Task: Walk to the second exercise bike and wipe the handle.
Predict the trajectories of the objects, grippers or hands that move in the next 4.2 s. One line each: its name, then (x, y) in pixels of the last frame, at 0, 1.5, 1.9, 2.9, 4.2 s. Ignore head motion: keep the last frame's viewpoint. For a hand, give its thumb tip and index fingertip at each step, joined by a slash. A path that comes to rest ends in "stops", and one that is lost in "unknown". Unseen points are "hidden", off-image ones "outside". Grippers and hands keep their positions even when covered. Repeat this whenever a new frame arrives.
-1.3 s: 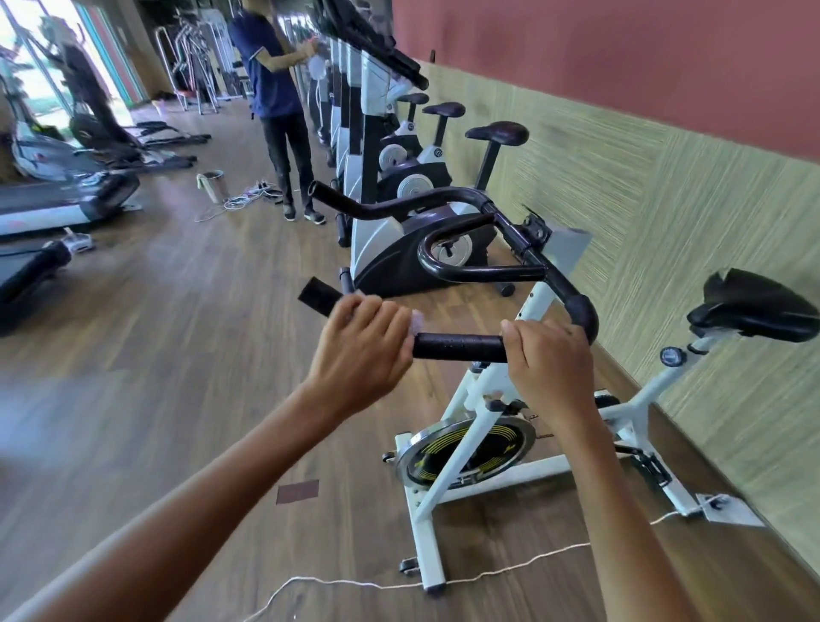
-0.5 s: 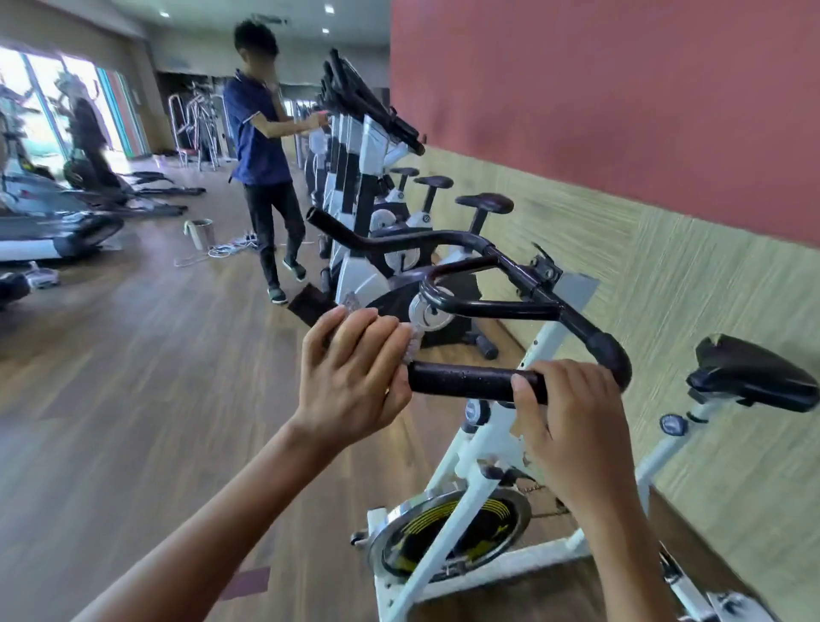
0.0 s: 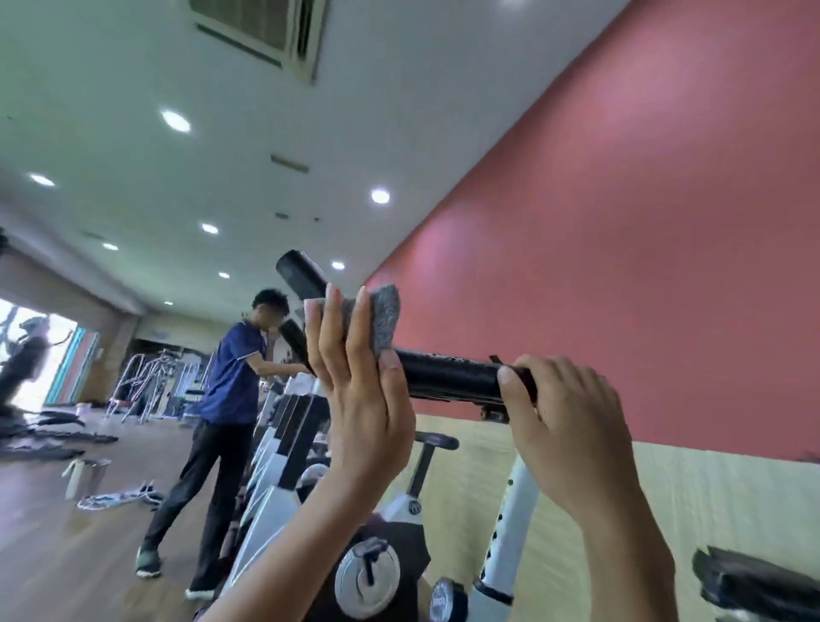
grey cleaning cloth: (374, 318) (410, 343) (428, 393) (418, 409) (561, 401)
left hand: (381, 345)/(361, 289) (404, 371)/(405, 339) (419, 370)/(417, 339) (352, 334)/(363, 317) (454, 358)/(438, 314)
right hand: (505, 372)/(505, 371) (508, 373)/(506, 373) (526, 365)/(511, 374) (456, 370)/(495, 324) (585, 397)/(608, 365)

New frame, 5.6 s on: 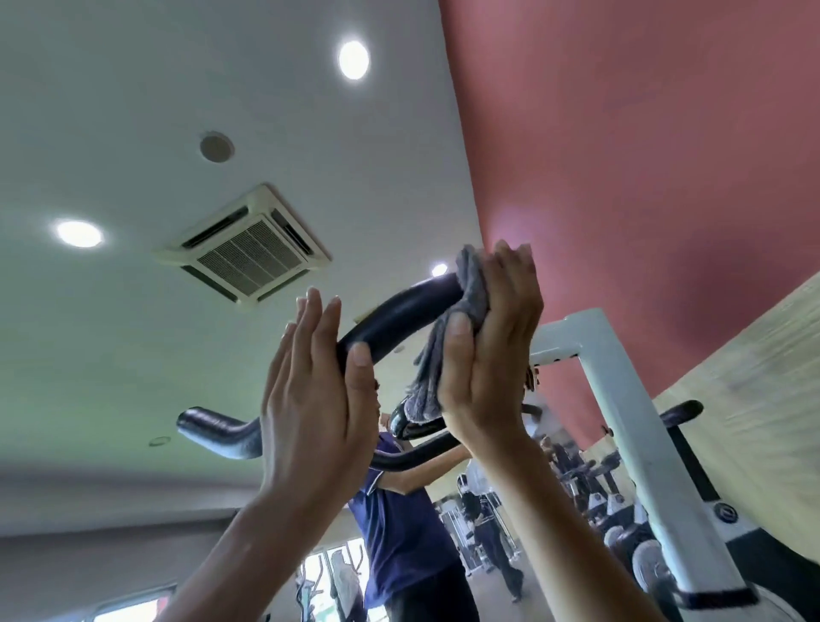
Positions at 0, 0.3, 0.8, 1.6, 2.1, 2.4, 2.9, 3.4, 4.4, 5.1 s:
grey cleaning cloth: (455, 327) (421, 319) (425, 322) (355, 406) (365, 414) (309, 457) (278, 488) (509, 331) (530, 350) (490, 323)
left hand: (353, 340)/(331, 296) (360, 339)/(331, 290) (353, 335)/(331, 291) (219, 412)/(240, 448) (220, 422)/(241, 436) (207, 433)/(245, 426) (201, 435)/(248, 420) (302, 370)/(310, 421) (297, 379)/(317, 409) (276, 447)/(299, 440)
right hand: (478, 295)/(484, 254) (436, 304)/(434, 255) (432, 310)/(437, 260) (284, 345)/(334, 337) (322, 340)/(355, 359) (267, 407)/(313, 413) (262, 402)/(301, 419) (441, 272)/(480, 292) (484, 319)/(492, 314) (429, 300)/(467, 293)

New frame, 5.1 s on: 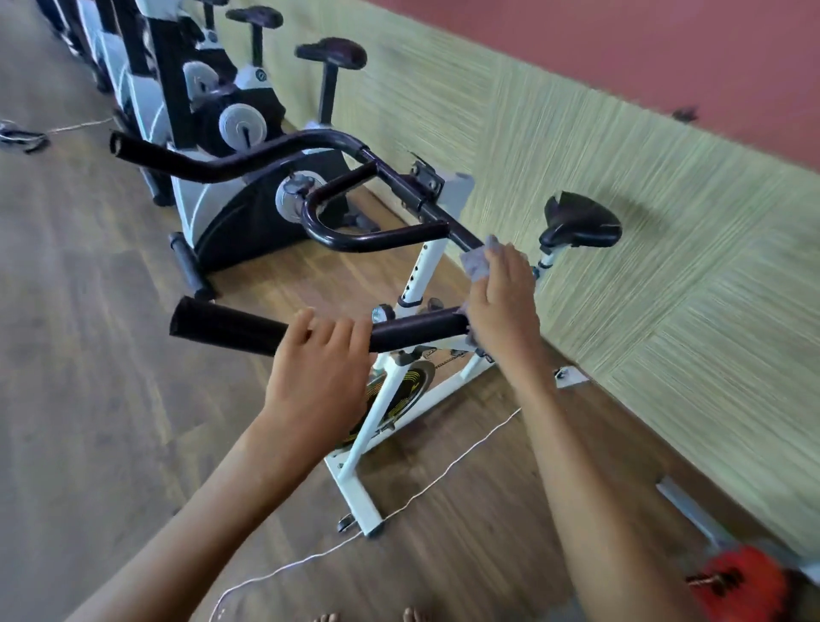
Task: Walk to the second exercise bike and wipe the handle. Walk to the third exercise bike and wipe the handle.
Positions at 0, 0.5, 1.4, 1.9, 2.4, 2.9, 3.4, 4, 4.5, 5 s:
grey cleaning cloth: (477, 267) (478, 302) outside outside outside outside outside outside outside outside
left hand: (357, 353)/(345, 328) (386, 358)/(384, 319) outside outside outside outside outside outside outside outside
right hand: (481, 274)/(484, 245) (457, 296)/(490, 274) outside outside outside outside outside outside outside outside

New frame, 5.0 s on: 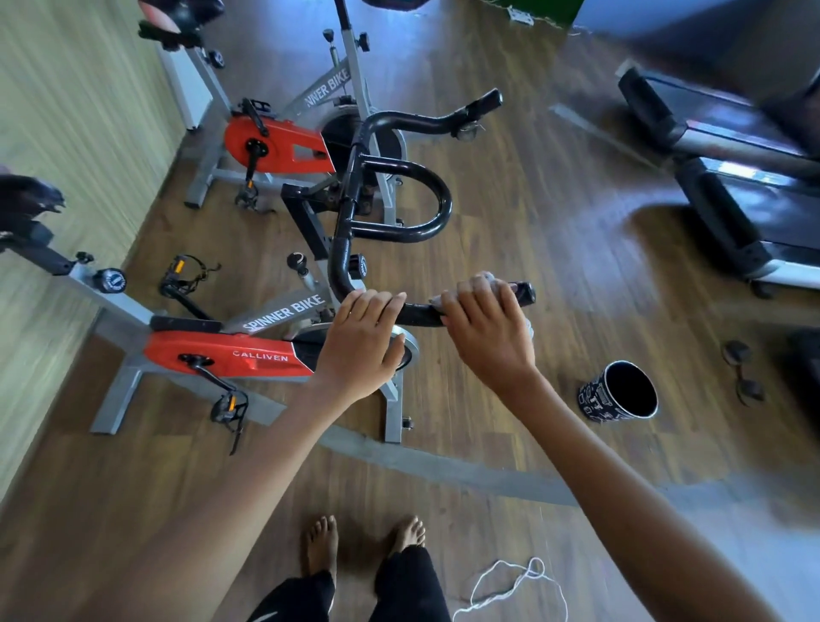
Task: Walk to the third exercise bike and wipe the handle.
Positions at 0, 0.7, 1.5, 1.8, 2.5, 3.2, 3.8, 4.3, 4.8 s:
grey cleaning cloth: (493, 298) (476, 293) (498, 314) (482, 328) (441, 315) (410, 337) (407, 341) (423, 328) (434, 328)
left hand: (397, 330)/(394, 294) (404, 321)/(398, 294) (408, 324)/(399, 289) (409, 328)/(398, 289) (375, 329)/(375, 284) (375, 325)/(375, 286) (397, 330)/(390, 300) (423, 327)/(413, 299) (441, 321)/(428, 309)
right hand: (450, 303)/(457, 294) (452, 319)/(459, 295) (478, 320)/(504, 300) (457, 330)/(490, 320) (415, 325)/(432, 305) (419, 346)/(412, 315) (462, 326)/(469, 287) (496, 311)/(492, 286) (498, 309)/(491, 283)

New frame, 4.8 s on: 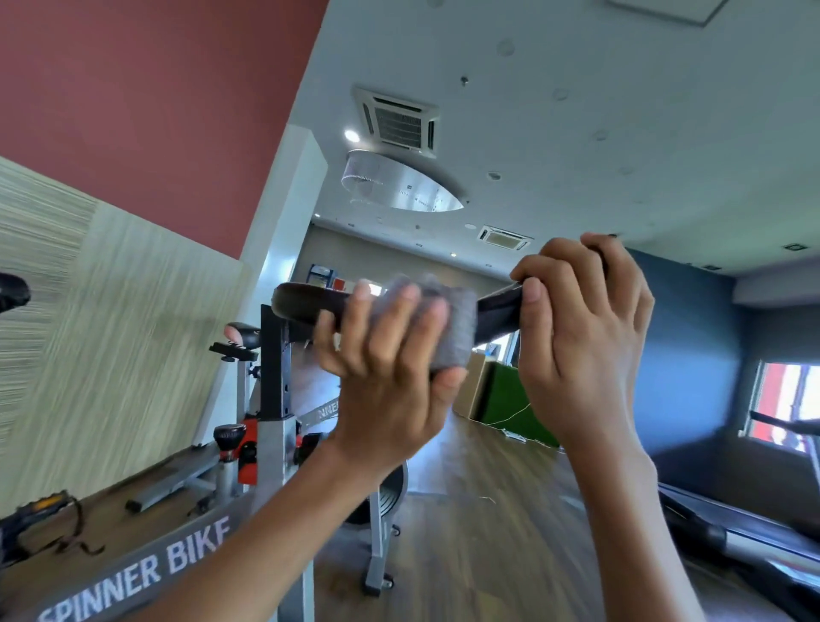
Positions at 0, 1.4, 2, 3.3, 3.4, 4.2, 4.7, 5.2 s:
grey cleaning cloth: (429, 321) (245, 289) (249, 298) (371, 348) (374, 350) (354, 352) (318, 332) (323, 330)
left hand: (444, 348)/(420, 287) (268, 301)/(281, 267) (282, 307)/(279, 269) (362, 301)/(347, 320) (368, 297)/(347, 320) (344, 298)/(331, 322) (310, 302)/(300, 288) (323, 302)/(309, 290)
right hand: (547, 277)/(524, 272) (391, 283)/(420, 294) (396, 294)/(420, 306) (480, 292)/(492, 321) (483, 294)/(491, 322) (523, 275)/(508, 291) (518, 264)/(506, 295) (517, 266)/(507, 293)

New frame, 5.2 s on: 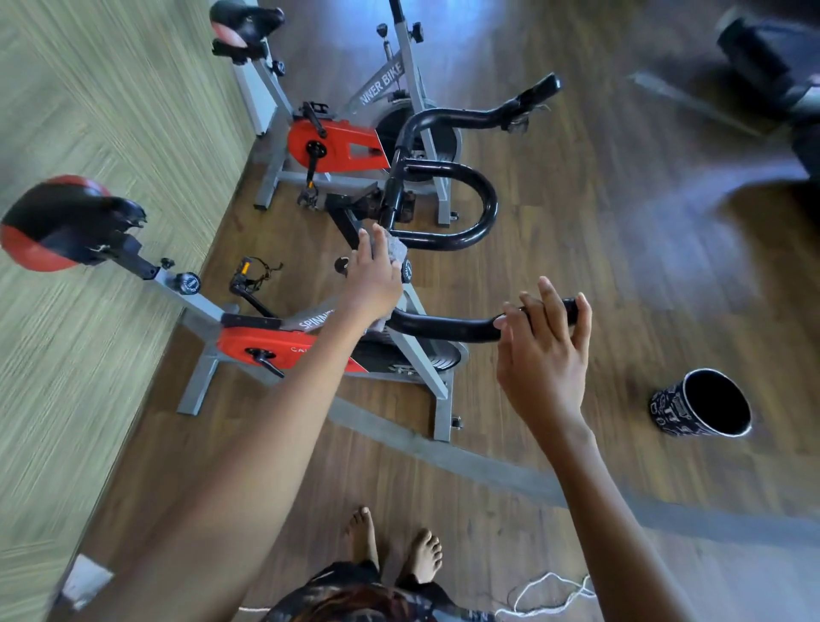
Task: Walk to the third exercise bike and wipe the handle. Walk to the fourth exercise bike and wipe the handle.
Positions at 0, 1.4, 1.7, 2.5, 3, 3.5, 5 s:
grey cleaning cloth: (393, 257) (440, 311) (441, 306) (567, 400) (675, 285) (652, 162) (587, 95)
left hand: (390, 258)/(369, 224) (441, 304)/(428, 313) (429, 281)/(420, 305) (597, 386)/(561, 382) (698, 265)/(662, 274) (660, 141)/(639, 156) (613, 87)/(600, 104)
right hand: (524, 318)/(520, 309) (525, 327)/(517, 313) (514, 347)/(515, 324) (650, 419)/(656, 412) (752, 293)/(752, 300) (732, 153)/(723, 162) (493, 75)/(485, 92)

